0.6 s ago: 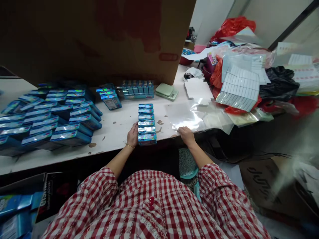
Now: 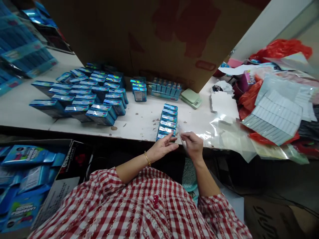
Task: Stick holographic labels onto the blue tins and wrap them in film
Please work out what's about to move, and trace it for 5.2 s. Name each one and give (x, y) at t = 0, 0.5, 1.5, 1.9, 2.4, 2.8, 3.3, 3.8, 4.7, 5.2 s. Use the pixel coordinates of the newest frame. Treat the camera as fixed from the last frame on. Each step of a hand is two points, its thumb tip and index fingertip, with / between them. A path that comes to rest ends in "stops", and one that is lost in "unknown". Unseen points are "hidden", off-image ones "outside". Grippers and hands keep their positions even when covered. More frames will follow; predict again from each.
display tray of six blue boxes: (168, 122) (168, 122) (168, 122) (168, 122) (168, 122) (168, 122) (168, 122) (158, 133) (155, 132) (154, 131)
clear plastic film bag: (200, 127) (179, 132) (163, 124) (163, 128) (174, 98) (171, 70) (171, 87) (160, 103) (160, 106) (158, 104)
clear plastic film bag: (209, 129) (208, 130) (203, 125) stops
left hand: (178, 144)/(178, 133) (173, 126)/(174, 127) (161, 133)/(155, 138) (154, 126)/(155, 122) (161, 98)/(162, 94) (158, 88)/(158, 85) (162, 96)/(163, 96) (152, 113)/(153, 114) (150, 115)/(151, 116) (149, 119)/(149, 122)
right hand: (183, 134)/(182, 135) (215, 129)/(211, 132) (168, 137)/(165, 135) (171, 135)/(169, 133) (193, 98)/(193, 94) (188, 92)/(190, 90) (182, 98)/(182, 100) (169, 115)/(166, 116) (169, 115)/(167, 117) (169, 122)/(168, 124)

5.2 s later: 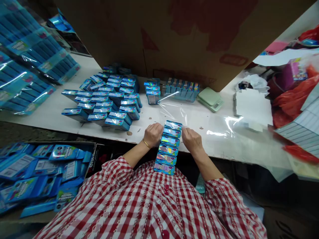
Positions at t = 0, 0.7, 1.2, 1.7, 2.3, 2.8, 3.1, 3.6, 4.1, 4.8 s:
display tray of six blue boxes: (168, 147) (169, 149) (168, 146) (169, 149) (170, 148) (161, 129) (161, 129) (163, 128) (161, 129) (188, 78)
clear plastic film bag: (172, 112) (173, 116) (173, 118) (172, 134) (171, 144) (161, 131) (163, 129) (164, 128) (162, 130) (188, 79)
left hand: (163, 128)/(162, 131) (161, 132)/(161, 134) (161, 130)/(159, 132) (156, 152)/(153, 153) (150, 169)/(147, 172) (135, 130)/(136, 131) (141, 140)/(144, 137) (142, 140)/(144, 139) (138, 134)/(140, 138) (167, 62)/(164, 66)
right hand: (184, 131)/(182, 132) (181, 137)/(180, 140) (180, 135)/(179, 137) (179, 158)/(179, 164) (177, 175)/(179, 180) unknown

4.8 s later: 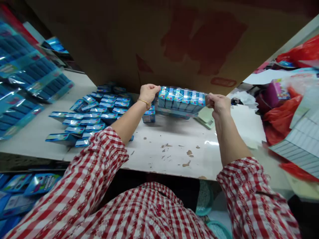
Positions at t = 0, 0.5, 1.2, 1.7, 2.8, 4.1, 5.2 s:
white and blue folding cardboard tray: (247, 124) (247, 124) (247, 123) (272, 89) (159, 154) (160, 152) (156, 153)
left hand: (161, 87)/(158, 90) (160, 99)/(160, 98) (171, 160)/(173, 151) (174, 160)/(173, 151) (148, 169)/(149, 169) (158, 171)/(155, 172) (157, 175)/(158, 170)
right hand: (208, 93)/(210, 98) (215, 114)/(215, 114) (230, 129)/(235, 131) (281, 120)/(274, 116) (166, 173)/(165, 173) (164, 175)/(161, 168) (160, 175)/(159, 168)

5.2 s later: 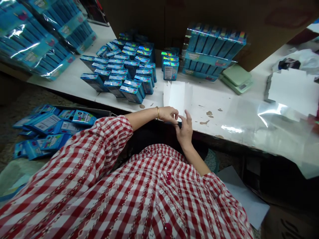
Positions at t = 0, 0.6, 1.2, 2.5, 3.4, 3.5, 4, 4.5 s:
white and blue folding cardboard tray: (177, 101) (176, 101) (176, 101) (168, 123) (170, 128) stops
left hand: (175, 123)/(176, 121) (175, 118)/(175, 120) (172, 118)/(174, 119) (167, 105)/(167, 104) (172, 107)/(170, 109) (172, 107)/(171, 109) (175, 107)/(168, 107) (172, 102)/(167, 107)
right hand: (178, 124)/(178, 118) (180, 120)/(181, 118) (182, 119)/(182, 113) (170, 121)/(169, 115) (179, 110)/(181, 104) (179, 110)/(181, 103) (177, 103)/(179, 107) (180, 106)/(180, 109)

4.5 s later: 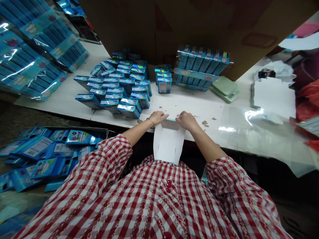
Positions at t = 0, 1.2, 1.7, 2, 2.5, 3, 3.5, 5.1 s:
white and blue folding cardboard tray: (168, 140) (171, 118) (172, 117) (170, 120) (186, 120) (183, 124) (180, 124) (177, 122)
bunch of four blue boxes: (163, 80) (163, 80) (163, 80) (163, 80) (163, 80) (163, 80) (163, 80) (167, 93)
left hand: (168, 115)/(164, 120) (168, 134)/(171, 123) (165, 126)/(166, 123) (170, 132)/(166, 133) (178, 123)/(176, 123) (174, 131)/(171, 129) (173, 119)/(171, 115) (162, 78)/(164, 78)
right hand: (176, 118)/(176, 121) (188, 122)/(188, 122) (175, 130)/(176, 126) (180, 128)/(178, 129) (192, 127)/(188, 120) (184, 133)/(187, 132) (189, 121)/(190, 117) unknown

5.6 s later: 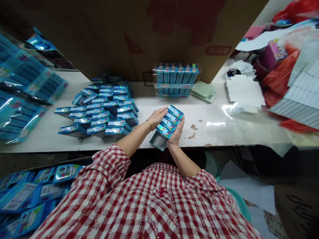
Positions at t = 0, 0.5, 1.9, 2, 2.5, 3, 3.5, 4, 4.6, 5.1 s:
clear plastic film bag: (219, 123) (219, 123) (219, 123) (219, 123) (219, 123) (219, 123) (219, 123) (225, 123) (218, 125) (209, 129)
white and blue folding cardboard tray: (163, 136) (163, 136) (163, 136) (163, 136) (163, 136) (169, 142) (168, 140) (177, 141) stops
pair of blue boxes: (118, 128) (118, 128) (118, 128) (118, 128) (118, 145) (169, 147) (169, 143) (175, 145) stops
left hand: (168, 109)/(170, 108) (170, 109)/(173, 110) (133, 141)/(132, 135) (125, 145)/(122, 140) (127, 148)/(126, 145) (163, 148)/(164, 141) (157, 141)/(160, 136) (159, 135)/(158, 129) (183, 141)/(183, 136) (190, 136)/(191, 136)
right hand: (181, 125)/(186, 116) (182, 118)/(190, 110) (134, 131)/(131, 115) (115, 135)/(113, 116) (122, 154)/(112, 136) (174, 153)/(170, 138) (167, 154)/(163, 136) (215, 129)/(215, 131) (205, 131)/(208, 131) (190, 138)/(185, 137)

